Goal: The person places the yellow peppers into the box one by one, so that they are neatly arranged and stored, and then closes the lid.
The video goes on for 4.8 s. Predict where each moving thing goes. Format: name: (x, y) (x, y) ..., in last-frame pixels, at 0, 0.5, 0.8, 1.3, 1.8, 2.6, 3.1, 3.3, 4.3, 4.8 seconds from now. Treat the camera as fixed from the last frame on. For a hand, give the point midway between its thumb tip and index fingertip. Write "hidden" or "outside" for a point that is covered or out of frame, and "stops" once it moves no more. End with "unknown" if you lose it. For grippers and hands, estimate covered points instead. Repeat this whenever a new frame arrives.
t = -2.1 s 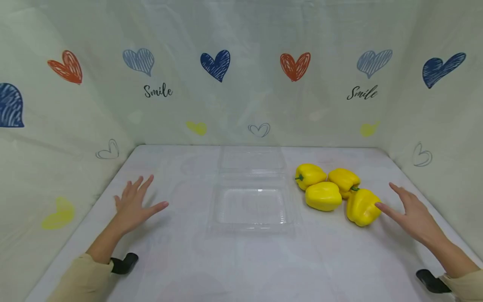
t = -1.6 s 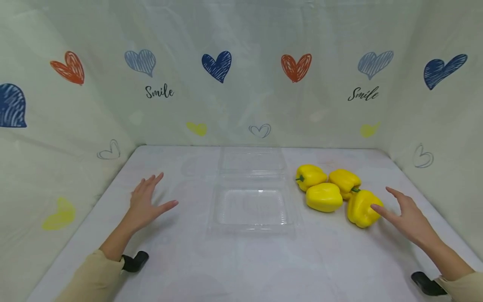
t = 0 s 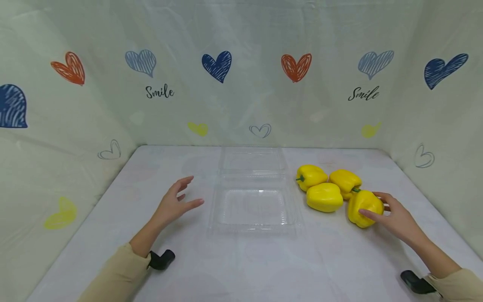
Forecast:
yellow bell pepper: (365, 208) (365, 208) (363, 207) (359, 208) (363, 207) (362, 195) (347, 189) (342, 188) (304, 180) (290, 179)
left hand: (194, 190) (204, 195) (208, 198) (214, 202) stops
right hand: (369, 204) (366, 204) (364, 203) (358, 205) (364, 205) (364, 193) (350, 187) (344, 185) (303, 179) (288, 178)

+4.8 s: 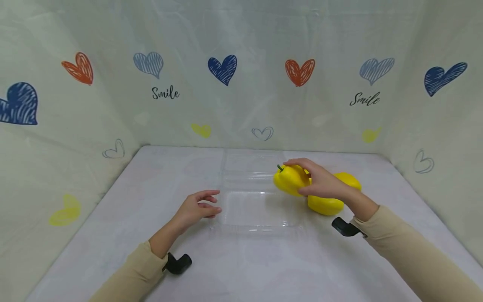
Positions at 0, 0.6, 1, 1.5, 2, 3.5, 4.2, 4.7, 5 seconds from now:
yellow bell pepper: (292, 180) (277, 180) (267, 180) (253, 181) (242, 192) stops
right hand: (290, 179) (275, 178) (264, 180) (249, 182) (238, 192) (257, 184) (273, 184) (290, 189) (300, 191)

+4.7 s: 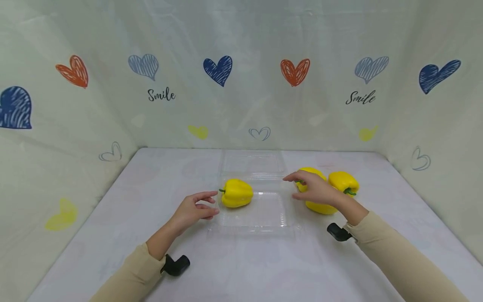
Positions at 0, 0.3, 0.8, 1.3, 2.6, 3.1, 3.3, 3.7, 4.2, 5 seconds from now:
yellow bell pepper: (321, 206) (321, 206) (322, 201) (329, 207) (326, 199) (315, 192) (309, 190) (301, 186) (287, 183) (273, 190)
right hand: (287, 189) (297, 191) (312, 197) (323, 204) (324, 197) (314, 189) (307, 187) (298, 185) (284, 182) (267, 191)

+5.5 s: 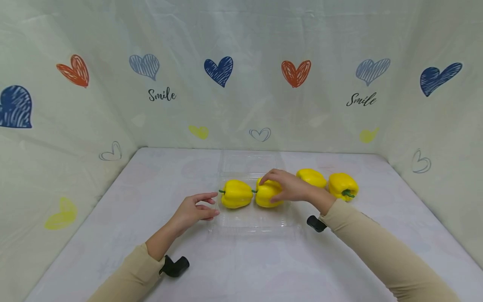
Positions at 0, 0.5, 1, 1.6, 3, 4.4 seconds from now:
yellow bell pepper: (312, 178) (312, 178) (312, 178) (309, 182) (310, 185) (303, 188)
right hand: (264, 194) (267, 189) (286, 178) (301, 180) (308, 186) (300, 190)

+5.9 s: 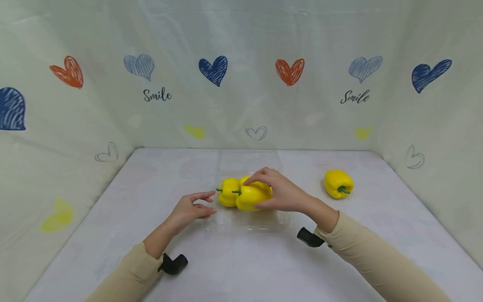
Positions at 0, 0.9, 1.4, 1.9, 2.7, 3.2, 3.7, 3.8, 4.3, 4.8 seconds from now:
yellow bell pepper: (254, 195) (238, 212) stops
right hand: (248, 198) (229, 216) (230, 217) (241, 213) (286, 192) (310, 185) (330, 184) (333, 183) (339, 186) (347, 190)

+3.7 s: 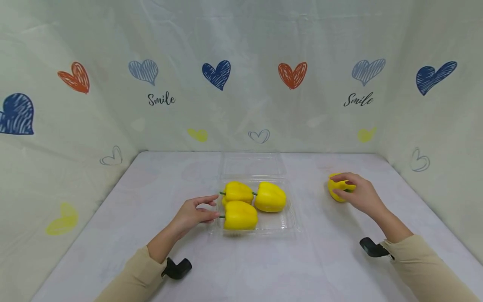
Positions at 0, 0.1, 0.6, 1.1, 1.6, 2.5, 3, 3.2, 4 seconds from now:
yellow bell pepper: (341, 187) (342, 187) (342, 187) (342, 188) (342, 190) (329, 197) (320, 195) (314, 194) (297, 196)
right hand: (334, 187) (337, 186) (343, 189) (351, 193) (343, 191) (331, 197) (322, 197) (317, 197) (298, 199)

